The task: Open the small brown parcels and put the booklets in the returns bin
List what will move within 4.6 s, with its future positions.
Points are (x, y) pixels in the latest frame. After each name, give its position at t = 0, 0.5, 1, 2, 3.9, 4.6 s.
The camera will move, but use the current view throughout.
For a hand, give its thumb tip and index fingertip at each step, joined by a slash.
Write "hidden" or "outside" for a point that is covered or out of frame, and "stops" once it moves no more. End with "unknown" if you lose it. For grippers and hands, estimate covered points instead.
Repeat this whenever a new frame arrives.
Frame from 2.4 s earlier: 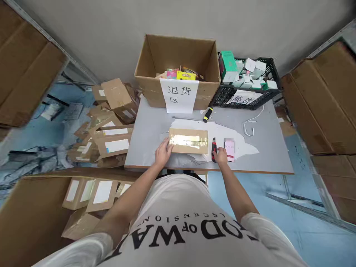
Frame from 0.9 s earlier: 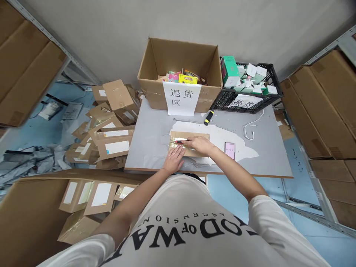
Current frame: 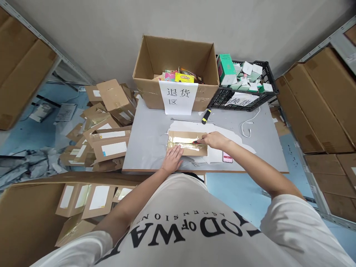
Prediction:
red and black utility knife: (202, 141) (219, 142) (223, 145) (216, 153) (218, 165) (222, 155)
left hand: (182, 161)/(184, 149) (182, 159)/(184, 149) (182, 158)/(184, 149) (184, 158)/(179, 135) stops
right hand: (204, 141)/(197, 143) (229, 143)/(214, 143) (232, 150)/(223, 145) (216, 156)/(216, 148) (219, 170)/(216, 163) (221, 163)/(223, 154)

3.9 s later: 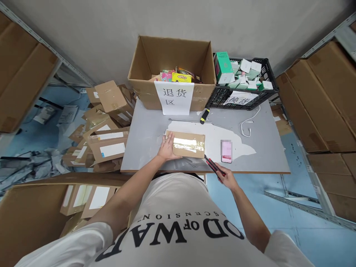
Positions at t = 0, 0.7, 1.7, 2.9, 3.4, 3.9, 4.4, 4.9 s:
small brown taped cardboard parcel: (185, 145) (186, 144) (185, 144) (183, 141) stops
red and black utility knife: (214, 167) (218, 156) (210, 148) (207, 153) stops
left hand: (181, 157)/(174, 134) (182, 156)/(174, 134) (161, 137)/(162, 133) (159, 154)/(169, 152) (158, 136)/(171, 139) (163, 139)/(174, 137) (171, 151)/(181, 146) (177, 154)/(178, 148)
right hand: (216, 171)/(214, 163) (220, 164)/(222, 154) (208, 152)/(210, 146) (189, 119)/(188, 121) (195, 141)/(195, 137) unknown

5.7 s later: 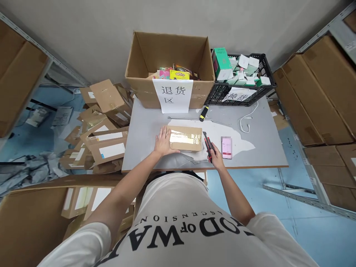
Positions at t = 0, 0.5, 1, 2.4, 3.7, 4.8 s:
left hand: (181, 148)/(172, 129) (180, 150)/(170, 129) (179, 150)/(169, 130) (179, 150)/(174, 136) (178, 161)/(179, 145) (161, 148)/(167, 130)
right hand: (211, 149)/(212, 142) (211, 151)/(211, 144) (213, 153)/(211, 146) (211, 152)/(214, 145) (192, 132)/(188, 129) (188, 146)/(186, 139)

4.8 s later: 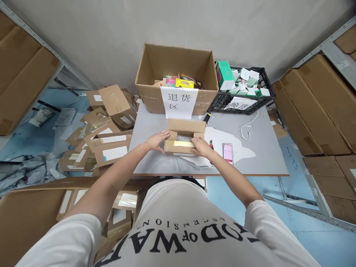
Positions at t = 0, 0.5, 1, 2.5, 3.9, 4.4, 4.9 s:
small brown taped cardboard parcel: (185, 140) (186, 140) (186, 141) (183, 135) (180, 128) (183, 135) (184, 134)
white translucent wrapping sheet: (184, 138) (184, 138) (184, 138) (179, 134) (175, 135) (183, 123) (200, 119)
left hand: (165, 152)/(171, 134) (164, 147)/(171, 135) (188, 150)/(185, 147) (173, 153)/(164, 128) (171, 150)/(165, 128) (172, 151)/(164, 128) (184, 143)/(179, 134)
right hand: (192, 151)/(190, 144) (195, 161)/(190, 155) (186, 143)/(186, 143) (189, 136)/(186, 126) (187, 139)/(182, 136) (191, 133)/(185, 129) (194, 133)/(193, 129)

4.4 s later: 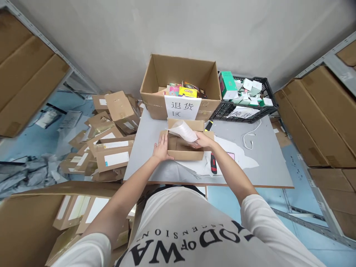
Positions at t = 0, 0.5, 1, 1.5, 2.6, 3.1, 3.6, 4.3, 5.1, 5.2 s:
white translucent wrapping sheet: (185, 133) (203, 130) (208, 137) (177, 138) (152, 148) (114, 153) (108, 162) (96, 180) stops
pink illustrated booklet: (192, 141) (191, 145) (181, 150) (166, 151) (171, 153) (184, 149) (182, 151) (185, 156) (191, 149) (191, 149)
left hand: (173, 160)/(167, 136) (186, 153)/(182, 143) (177, 155)/(176, 151) (177, 156)/(177, 158) (169, 152)/(172, 149) (126, 149)/(128, 147) unknown
right hand: (193, 142)/(187, 138) (196, 143)/(196, 139) (203, 145)/(201, 141) (185, 154)/(179, 147) (179, 150)/(178, 149) (193, 147)/(192, 147) (187, 150)/(186, 144) (195, 151)/(195, 139) (200, 153)/(196, 150) (198, 154)/(195, 151)

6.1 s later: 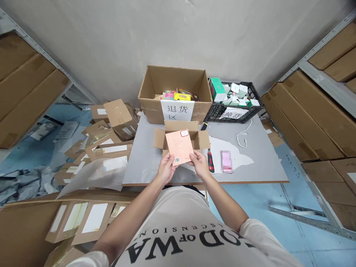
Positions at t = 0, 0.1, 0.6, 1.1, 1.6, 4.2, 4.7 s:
small brown taped cardboard parcel: (181, 139) (181, 139) (181, 139) (181, 139) (181, 139) (109, 136) (81, 135)
left hand: (175, 154)/(177, 149) (175, 154)/(177, 149) (181, 156)/(181, 153) (175, 153)/(176, 148) (172, 149)/(173, 146) (113, 161)/(108, 157) (86, 157)/(81, 156)
right hand: (190, 153)/(187, 149) (190, 153)/(187, 150) (179, 168)/(176, 158) (188, 153)/(185, 149) (188, 147)/(187, 147) unknown

